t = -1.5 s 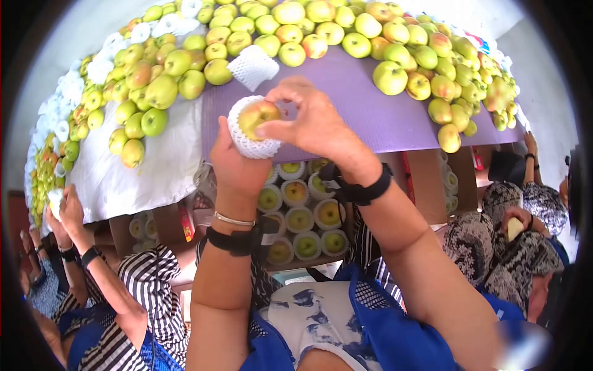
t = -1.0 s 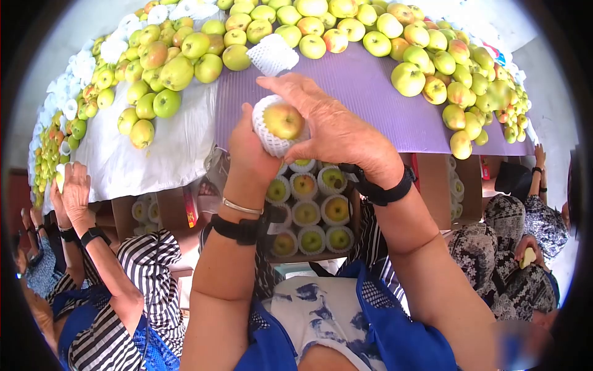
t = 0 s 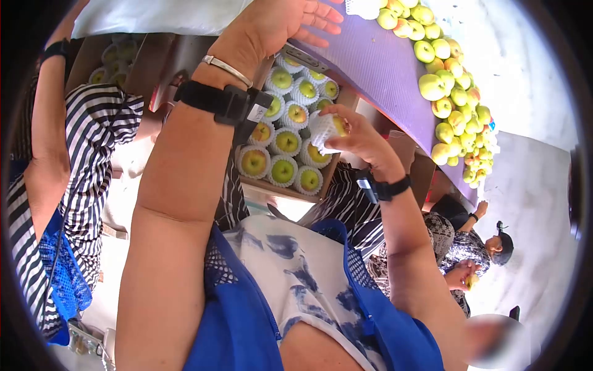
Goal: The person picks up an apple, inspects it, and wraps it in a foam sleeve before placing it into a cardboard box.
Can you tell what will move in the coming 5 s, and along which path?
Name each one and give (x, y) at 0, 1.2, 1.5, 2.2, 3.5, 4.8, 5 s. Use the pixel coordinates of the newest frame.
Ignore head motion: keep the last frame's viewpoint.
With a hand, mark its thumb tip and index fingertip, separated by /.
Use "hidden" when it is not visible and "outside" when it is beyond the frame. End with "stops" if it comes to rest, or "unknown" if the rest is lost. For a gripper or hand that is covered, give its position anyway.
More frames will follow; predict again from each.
white foam net sleeve: (362, 6) (362, 6) (362, 6) (362, 6) outside (384, 43) (391, 51)
left hand: outside/(338, 2) outside/(303, 14) outside/(291, 23) outside/(301, 19) outside (369, 22)/(373, 9) (381, 42)/(394, 33)
right hand: (328, 145)/(323, 113) (328, 87)/(327, 80) (322, 84)/(321, 78) (327, 86)/(329, 80) (348, 7)/(357, 7) (398, 49)/(398, 38) (395, 50)/(394, 39)

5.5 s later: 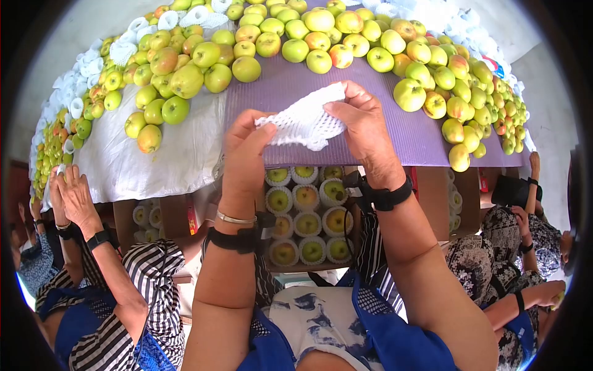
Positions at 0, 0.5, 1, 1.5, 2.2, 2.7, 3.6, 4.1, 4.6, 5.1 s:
white foam net sleeve: (304, 120) (289, 104) (300, 137) (256, 123) (254, 138) (259, 147) (254, 213) (241, 222) (250, 200) (246, 153)
left hand: (271, 124)/(276, 122) (288, 122)/(273, 115) (292, 130)/(280, 103) (257, 117)/(261, 96) (232, 121)/(242, 110) (241, 128)/(252, 107) (171, 190)/(229, 215) (123, 198)/(174, 241) (153, 155)/(184, 193) (173, 151)/(205, 130)
right hand: (327, 102)/(324, 93) (310, 104)/(315, 96) (306, 129)/(304, 118) (276, 148)/(279, 138) (291, 133)/(296, 121) (276, 165)/(269, 157) (255, 194)/(261, 186) (242, 242)/(252, 234) (254, 216)/(262, 213) (269, 168)/(272, 164)

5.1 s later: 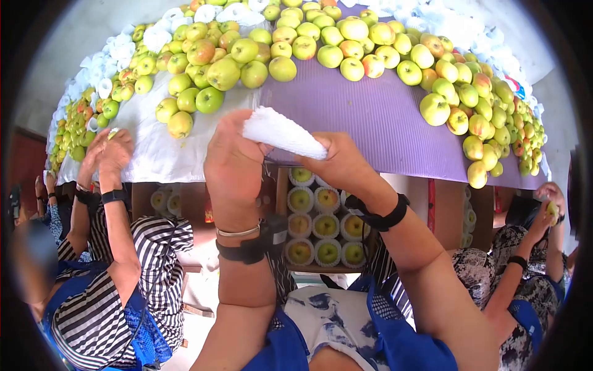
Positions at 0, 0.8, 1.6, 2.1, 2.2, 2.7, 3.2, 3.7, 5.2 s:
white foam net sleeve: (283, 133) (291, 145) (252, 133) (199, 131) (196, 131) (198, 127) (241, 114) (277, 111) (278, 110)
yellow-green apple with red blush: (282, 70) (282, 70) (282, 70) (282, 70) (281, 69) (270, 87) (319, 104) (347, 89) (351, 100)
left hand: (212, 125)/(245, 111) (260, 137)/(269, 124) (214, 126)/(222, 119) (167, 140)/(173, 133) (164, 140)/(170, 135) (165, 140)/(173, 133) (211, 120)/(218, 116) (244, 109)/(252, 106) (248, 108)/(251, 107)
right hand: (298, 157)/(301, 155) (303, 157)/(308, 154) (305, 149)/(311, 126) (283, 67)/(294, 55) (280, 67)/(288, 56) (262, 97)/(270, 74) (331, 97)/(311, 86) (360, 109)/(350, 69) (372, 94)/(344, 87)

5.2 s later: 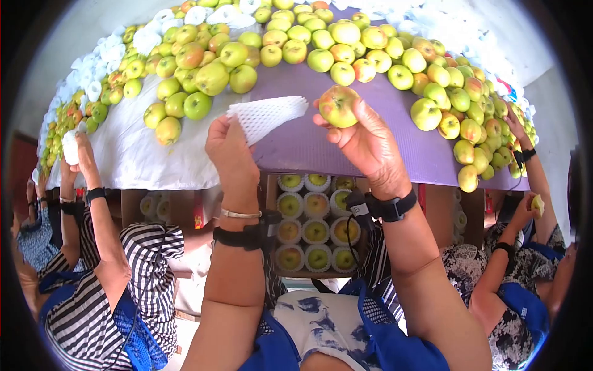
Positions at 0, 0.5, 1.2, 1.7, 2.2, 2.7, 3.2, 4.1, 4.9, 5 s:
white foam net sleeve: (265, 116) (262, 117) (293, 121) (301, 113) (300, 106) (298, 99) (311, 110) (302, 103) stops
yellow-green apple with red blush: (339, 107) (321, 129) (322, 115) (322, 121) (309, 125) (298, 115) (316, 125) (301, 119) stops
left hand: (234, 114)/(238, 113) (253, 113)/(245, 114) (288, 124)/(285, 118) (302, 130)/(298, 123) (311, 133)/(296, 111) (290, 122)/(282, 101) (306, 132)/(297, 110) (296, 128)/(283, 101) (294, 132)/(280, 108) (297, 133)/(285, 105)
right hand: (361, 101)/(333, 93) (325, 153)/(308, 106) (324, 126)/(313, 102) (310, 139)/(327, 102) (310, 142)/(315, 101) (315, 127)/(323, 113) (307, 144)/(313, 103) (308, 136)/(325, 103) (319, 133)/(320, 121) (320, 133)/(322, 120)

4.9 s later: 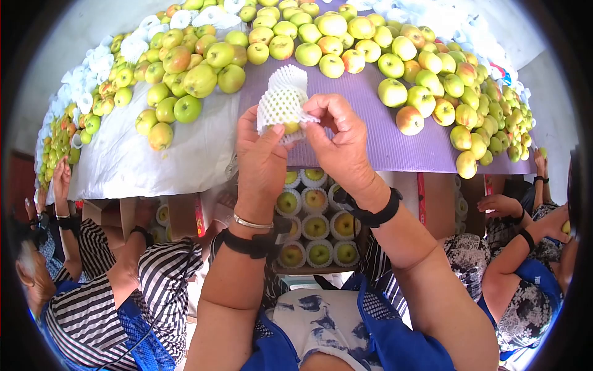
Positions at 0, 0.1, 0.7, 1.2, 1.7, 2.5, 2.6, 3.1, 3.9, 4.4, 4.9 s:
white foam net sleeve: (284, 101) (286, 100) (305, 117) (305, 111) (309, 118) (285, 110) (284, 110) (287, 105) (308, 135) (301, 141) (280, 146)
yellow-green apple with red blush: (284, 114) (284, 114) (298, 124) (292, 122) (302, 127) (284, 120) (284, 119) (289, 114) (316, 132) (300, 125) (276, 134)
left hand: (280, 125)/(266, 103) (283, 126)/(270, 100) (302, 134)/(287, 102) (295, 132)/(276, 101) (299, 129)/(288, 102) (276, 128)/(270, 106) (271, 128)/(271, 107) (257, 121)/(283, 105) (285, 121)/(305, 108) (271, 122)/(299, 105) (264, 130)/(282, 111)
right hand: (306, 125)/(306, 112) (308, 125)/(307, 112) (327, 102)/(334, 96) (337, 99)/(336, 96) (321, 107)/(319, 94) (294, 141)/(284, 127) (292, 144)/(283, 127) (283, 156)/(278, 144) (323, 102)/(320, 108) (328, 101)/(329, 107) (293, 147)/(302, 110)

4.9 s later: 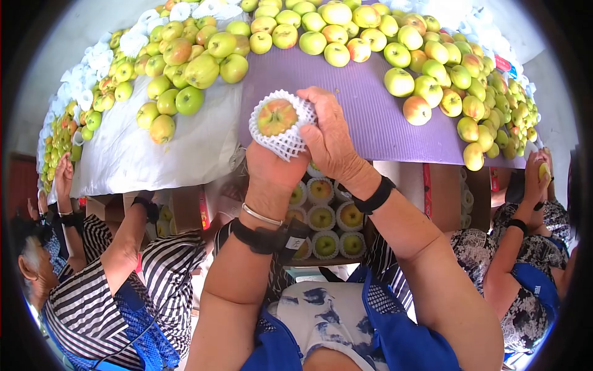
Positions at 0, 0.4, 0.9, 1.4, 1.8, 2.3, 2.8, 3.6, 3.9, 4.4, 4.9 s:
white foam net sleeve: (282, 131) (265, 127) (264, 128) (300, 137) (318, 199) (342, 169) (341, 159) (344, 162) (341, 163) hidden hidden
yellow-green apple with red blush: (278, 119) (264, 114) (264, 114) (306, 132) (319, 196) (346, 170) hidden hidden hidden hidden hidden
left hand: (265, 116)/(283, 97) (247, 113)/(270, 96) (256, 117)/(263, 100) (270, 110)/(302, 105) (214, 107)/(267, 119) (203, 124)/(247, 133) (201, 127)/(242, 135) (218, 122)/(263, 134) (228, 121)/(271, 135) (238, 124)/(279, 132) (267, 121)/(294, 130)
right hand: (296, 132)/(304, 94) (278, 145)/(290, 94) (291, 142)/(289, 96) (305, 155)/(279, 113) (331, 217)/(302, 183) (338, 178)/(335, 150) (343, 168)/(343, 138) (348, 165)/(344, 144) (347, 165)/(344, 143) (343, 158)/(339, 145) (330, 217)/(326, 198)

